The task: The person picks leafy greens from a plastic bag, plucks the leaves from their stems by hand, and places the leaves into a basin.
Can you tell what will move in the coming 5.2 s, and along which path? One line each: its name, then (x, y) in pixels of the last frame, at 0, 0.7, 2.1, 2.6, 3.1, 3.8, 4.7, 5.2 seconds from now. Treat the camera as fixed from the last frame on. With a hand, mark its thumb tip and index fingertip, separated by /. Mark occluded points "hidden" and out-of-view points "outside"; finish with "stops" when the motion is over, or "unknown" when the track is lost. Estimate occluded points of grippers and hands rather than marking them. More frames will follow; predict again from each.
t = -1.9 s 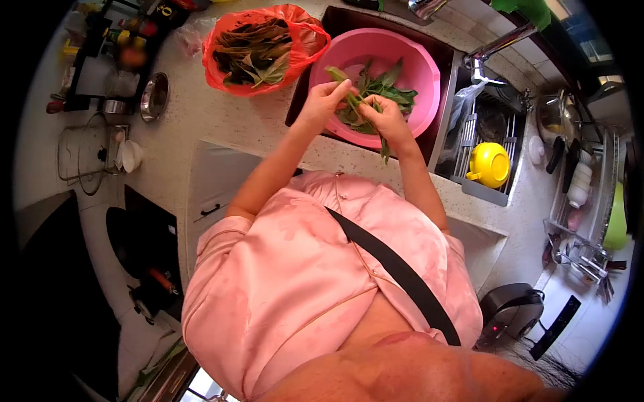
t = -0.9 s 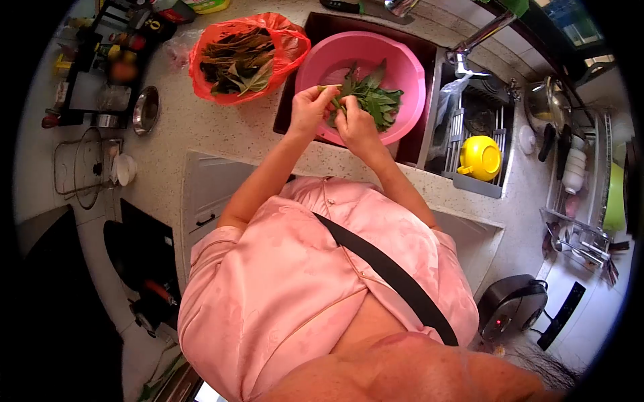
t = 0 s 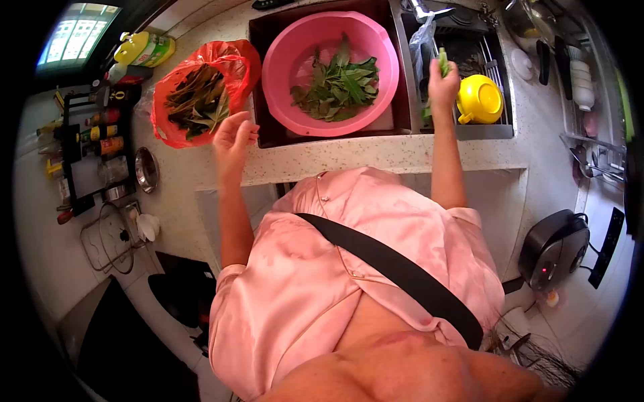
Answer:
leafy green stem: hidden hidden (305, 101) (304, 109) (295, 103) (295, 110) (302, 126) (312, 130)
left hand: (254, 122)/(256, 113) (182, 93)/(178, 85) (262, 113)/(271, 111) (272, 114)/(276, 113) (272, 100)/(275, 102) (281, 104)/(286, 106) (294, 120)/(301, 129) (298, 129)/(309, 135)
right hand: (425, 61)/(430, 67) (424, 57)/(424, 55) (321, 99)/(318, 104) (329, 106)/(326, 109) (316, 101)/(314, 98) (308, 110)/(307, 118) (306, 117)/(297, 110) (329, 95)/(328, 110)

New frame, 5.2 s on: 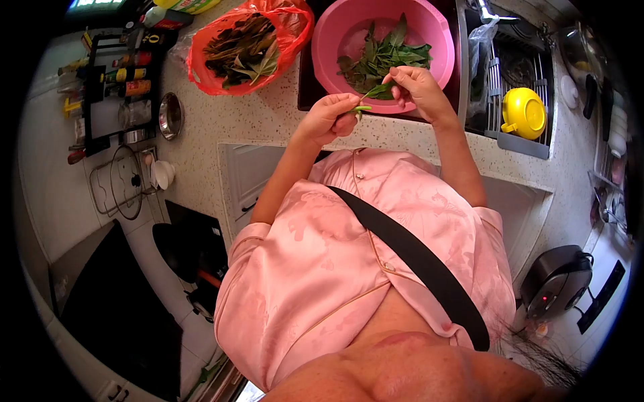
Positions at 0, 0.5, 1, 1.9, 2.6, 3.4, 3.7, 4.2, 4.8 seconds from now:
leafy green stem: (366, 102) (374, 104) (370, 115) (487, 59) hidden hidden hidden hidden hidden
green sprig with broad leaves: hidden hidden hidden hidden hidden hidden hidden (212, 32) (346, 77)
left hand: (353, 97)/(363, 106) (362, 97)/(370, 102) (365, 109)/(369, 113) (355, 95)/(352, 85) (219, 48)/(218, 46) (219, 61)/(220, 59) (247, 40)/(244, 37) (160, 34)/(167, 26) (331, 47)/(340, 50)
right hand: (392, 70)/(387, 85) (401, 79)/(397, 79) (376, 111)/(378, 109) (484, 70)/(483, 67) (459, 56)/(461, 46) (443, 61)/(442, 54) (438, 58)/(436, 51) (425, 56)/(420, 51) (355, 63)/(349, 64)

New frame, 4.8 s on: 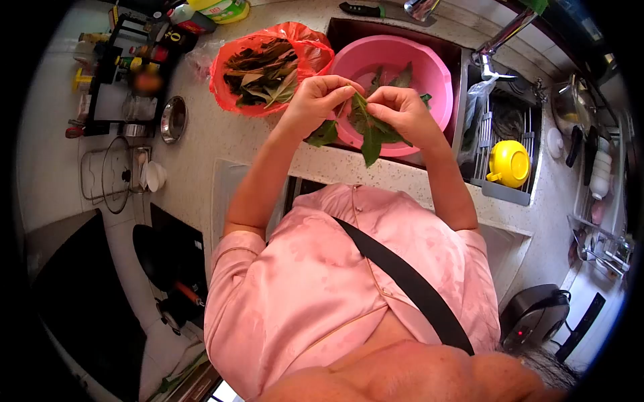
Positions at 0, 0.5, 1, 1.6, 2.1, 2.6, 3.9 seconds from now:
green sprig with broad leaves: (360, 119) (366, 123) (373, 125) (373, 132) (369, 130) (390, 147) (386, 124)
left hand: (353, 89)/(360, 93) (365, 105)/(363, 113) (367, 103)/(366, 111) (349, 84)/(350, 91) (350, 87)/(353, 91) (350, 97)/(354, 99) (359, 112)/(363, 114)
right hand: (371, 107)/(366, 107) (377, 113)/(372, 115) (374, 110)/(370, 118) (374, 101)/(371, 107) (362, 115)/(361, 120) (383, 111)/(380, 120) (393, 83)/(379, 89)

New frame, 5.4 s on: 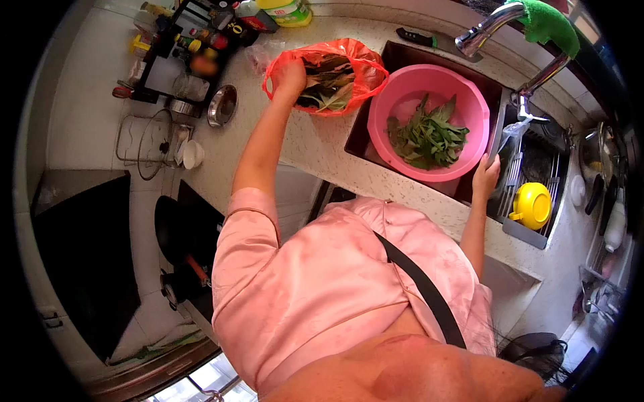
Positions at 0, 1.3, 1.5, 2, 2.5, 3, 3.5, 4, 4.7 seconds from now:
long leafy green stem: hidden (320, 72) (319, 60) (298, 42) (296, 36) (419, 152) (400, 156) (387, 151) (410, 157)
left hand: (298, 62)/(297, 61) (310, 77)/(311, 69) (304, 61)/(301, 54) (251, 40)/(258, 39) (230, 34)/(239, 30) (418, 137)/(417, 137) (411, 135)/(409, 136) (394, 121)/(399, 120) (425, 123)/(426, 122)
right hand: (486, 154)/(498, 154) (482, 157)/(498, 154) (483, 159)/(498, 154) (482, 158)/(498, 153) (486, 154)/(501, 147) (458, 135)/(464, 115) (439, 145)/(435, 144) (443, 156)/(434, 147) (427, 132)/(427, 131)

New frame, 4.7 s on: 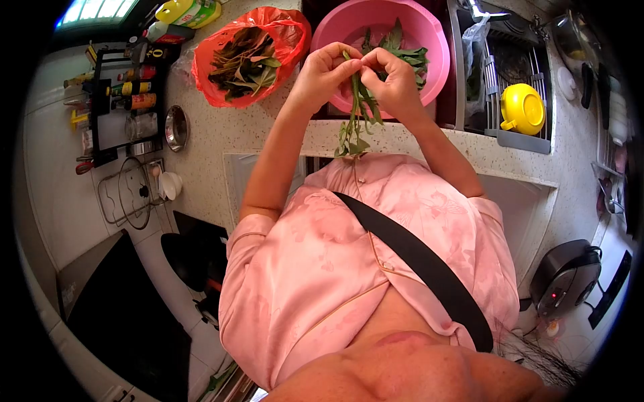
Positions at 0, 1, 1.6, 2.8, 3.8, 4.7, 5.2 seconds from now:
long leafy green stem: (357, 103) (362, 80) (351, 80) (348, 82) (354, 83) (328, 92) (371, 118)
left hand: (358, 60)/(360, 58) (331, 37)/(333, 41) (309, 35)/(311, 43) (296, 53)/(312, 58) (316, 59)/(327, 63) (301, 81)/(311, 80) (348, 99)/(357, 99)
right hand: (365, 69)/(365, 67) (484, 67)/(489, 58) (372, 68)/(372, 68) (424, 48)/(411, 50) (390, 61)/(380, 73) (366, 46)/(376, 29) (370, 109)/(359, 103)

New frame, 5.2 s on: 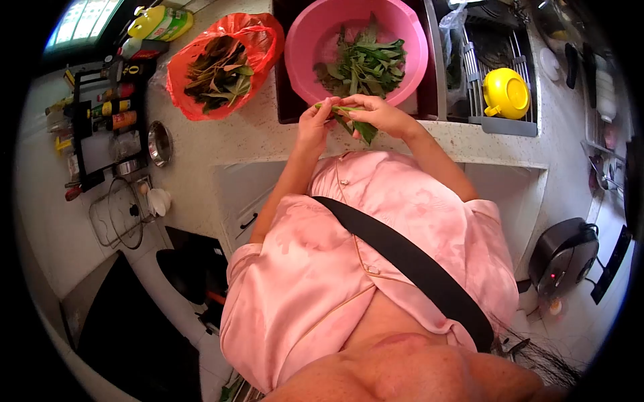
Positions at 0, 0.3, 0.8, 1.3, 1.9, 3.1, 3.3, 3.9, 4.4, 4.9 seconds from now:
long leafy green stem: (350, 118) (380, 86) (473, 47) (353, 80) (342, 77) (336, 89) (333, 84) (496, 51) hidden hidden
left hand: (326, 100)/(334, 99) (344, 99)/(353, 94) (309, 105)/(318, 102) (339, 68)/(344, 70) (319, 67)/(332, 66) (332, 78)/(337, 100) (327, 73)/(332, 98) (351, 88)/(354, 109) (242, 67)/(247, 69) (212, 70)/(203, 73)
right hand: (348, 109)/(337, 103) (401, 82)/(389, 77) (489, 61)/(490, 53) (368, 78)/(358, 74) (377, 48)/(370, 49) (339, 91)/(340, 92) (356, 62)/(350, 66) (491, 41)/(494, 41) (434, 42)/(438, 42) (450, 54)/(453, 48)

